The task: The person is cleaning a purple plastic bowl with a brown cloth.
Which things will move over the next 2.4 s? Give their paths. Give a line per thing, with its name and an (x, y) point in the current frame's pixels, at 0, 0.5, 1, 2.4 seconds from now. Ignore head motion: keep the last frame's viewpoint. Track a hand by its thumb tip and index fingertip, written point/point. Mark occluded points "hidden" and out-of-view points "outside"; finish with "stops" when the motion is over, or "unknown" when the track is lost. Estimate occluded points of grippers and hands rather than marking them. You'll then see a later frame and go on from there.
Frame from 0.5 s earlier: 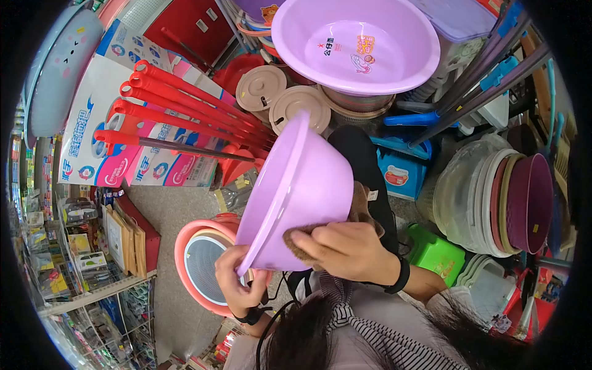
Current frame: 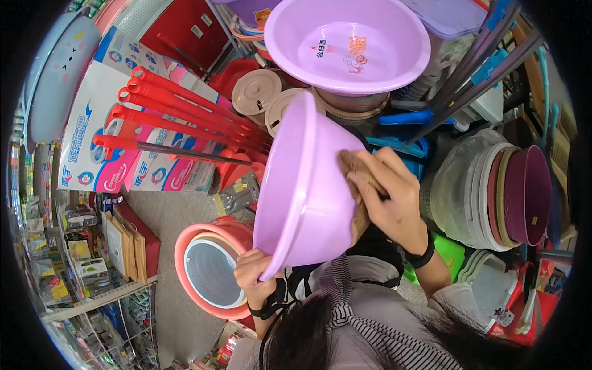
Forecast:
brown cloth: (358, 183) (337, 200) (359, 184) (338, 211)
left hand: (276, 262)/(272, 258) (302, 267)/(281, 260) (297, 269)/(275, 263) (283, 264)/(265, 256)
right hand: (353, 183)/(356, 161) (340, 189)/(334, 168) (344, 163)/(341, 144) (339, 225)/(325, 210)

